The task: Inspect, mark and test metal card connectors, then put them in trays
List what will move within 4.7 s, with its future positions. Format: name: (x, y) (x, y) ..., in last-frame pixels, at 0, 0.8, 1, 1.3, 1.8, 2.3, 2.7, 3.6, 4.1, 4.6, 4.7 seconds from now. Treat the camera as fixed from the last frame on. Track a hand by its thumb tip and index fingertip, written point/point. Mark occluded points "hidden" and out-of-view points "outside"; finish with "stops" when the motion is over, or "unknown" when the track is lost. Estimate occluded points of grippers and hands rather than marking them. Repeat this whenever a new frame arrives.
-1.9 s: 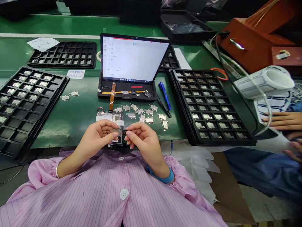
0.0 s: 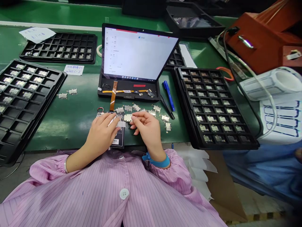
left hand: (117, 126)/(121, 119) (117, 126)/(122, 120) (116, 126)/(123, 120) (124, 122)/(126, 113) (128, 119)/(129, 118) (129, 119)/(130, 118) (126, 120)/(129, 112) (118, 129)/(119, 119) stops
right hand: (131, 116)/(133, 115) (131, 117)/(133, 115) (131, 116)/(132, 115) (134, 116)/(133, 115) (132, 117)/(132, 113) (130, 119)/(131, 113) (131, 119)/(131, 114) (134, 119)/(133, 115) (133, 119)/(131, 116) (131, 122)/(125, 119) (132, 121)/(123, 120)

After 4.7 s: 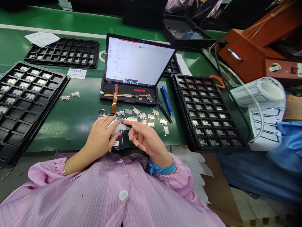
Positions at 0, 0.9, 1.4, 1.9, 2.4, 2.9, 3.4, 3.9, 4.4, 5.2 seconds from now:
silver metal card connector: (128, 121) (129, 134) (139, 139) (140, 133) (140, 133) (140, 133) hidden hidden hidden hidden
silver metal card connector: (66, 98) (66, 98) (66, 98) (66, 98) (78, 113) (82, 117) (117, 136) (122, 139) (130, 122) (129, 121)
small black test card: hidden hidden (139, 138) (144, 132) (139, 135) (132, 139) (130, 136) (126, 139) hidden hidden
left hand: (118, 132)/(119, 122) (123, 133)/(126, 134) (125, 133)/(128, 132) (82, 112)/(81, 104) (76, 115)/(78, 113) (83, 119)/(78, 121) (118, 138)/(116, 131) (121, 140)/(124, 140) (119, 129)/(122, 119) (119, 129)/(121, 122)
right hand: (133, 124)/(124, 122) (128, 133)/(129, 135) (146, 136)/(145, 139) (145, 132)/(144, 134) (142, 135)/(141, 137) (135, 140)/(135, 142) (135, 136)/(136, 130) (129, 140)/(128, 137) (133, 124)/(133, 121) (132, 120)/(132, 117)

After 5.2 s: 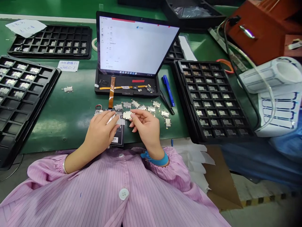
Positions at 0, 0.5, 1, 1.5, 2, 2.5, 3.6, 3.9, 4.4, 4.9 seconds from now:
left hand: (117, 124)/(119, 117) (119, 122)/(121, 112) (127, 117)/(129, 114) (125, 119)/(128, 108) (117, 125)/(117, 116) (115, 124)/(117, 116) (120, 126)/(123, 115) (118, 125)/(122, 117) stops
right hand: (131, 114)/(130, 111) (132, 114)/(130, 111) (132, 115)/(133, 109) (131, 116)/(133, 108) (133, 116)/(133, 110) (133, 115)/(132, 111) (133, 115)/(132, 111) (139, 119)/(136, 115) (129, 124)/(121, 119) (133, 119)/(122, 119)

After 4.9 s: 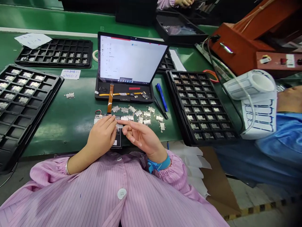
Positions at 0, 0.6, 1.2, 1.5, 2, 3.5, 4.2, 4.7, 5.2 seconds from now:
silver metal card connector: (125, 119) (129, 120) (142, 128) (168, 124) stops
silver metal card connector: (70, 95) (70, 95) (70, 95) (70, 95) (70, 95) (124, 140) (120, 139) (121, 139) (125, 119)
small black test card: hidden hidden hidden hidden (175, 121) (128, 141) (127, 140) (125, 138) hidden
left hand: (116, 128)/(119, 121) (119, 129)/(118, 120) (118, 133)/(118, 132) (113, 127)/(112, 111) (74, 99)/(71, 94) (122, 140)/(124, 135) (121, 138)/(121, 134) (122, 139)/(122, 135) (116, 128)/(119, 122)
right hand: (130, 123)/(120, 123) (127, 126)/(123, 120) (143, 131)/(140, 134) (173, 125)/(170, 126) (178, 121)/(179, 125) (128, 142)/(128, 139) (130, 139)/(129, 139) (123, 140)/(123, 135) (129, 117)/(128, 115)

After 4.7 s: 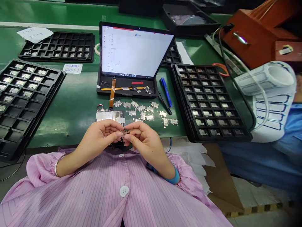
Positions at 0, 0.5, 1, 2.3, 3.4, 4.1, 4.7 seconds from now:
silver metal card connector: (123, 133) (127, 113) (127, 114) (127, 114) (127, 114) (127, 113) (130, 112)
left hand: (123, 133)/(124, 129) (117, 122)/(120, 117) (117, 122)/(120, 117) (125, 127)/(122, 115) (119, 124)/(118, 113) (119, 123)/(124, 116) (127, 114)/(129, 111)
right hand: (125, 134)/(125, 129) (131, 112)/(130, 109) (130, 112)/(130, 110) (130, 112)/(129, 109) (130, 112)/(129, 110) (130, 112)/(128, 109) (133, 112)/(132, 107)

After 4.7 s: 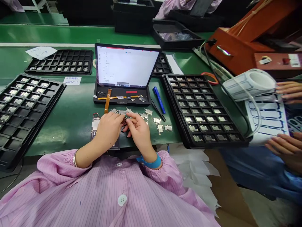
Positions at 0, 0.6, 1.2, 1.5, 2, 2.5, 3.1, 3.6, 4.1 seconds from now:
left hand: (122, 122)/(124, 119) (118, 126)/(120, 113) (114, 132)/(115, 123) (114, 132)/(115, 123) (113, 132)/(115, 123) (113, 132)/(114, 123) (112, 132)/(114, 123) stops
right hand: (127, 120)/(126, 115) (125, 121)/(122, 116) (136, 122)/(132, 121) (134, 122)/(131, 121) (135, 120)/(132, 119) (123, 128)/(118, 122) (122, 129)/(117, 123) (124, 123)/(120, 117) (125, 125)/(122, 119)

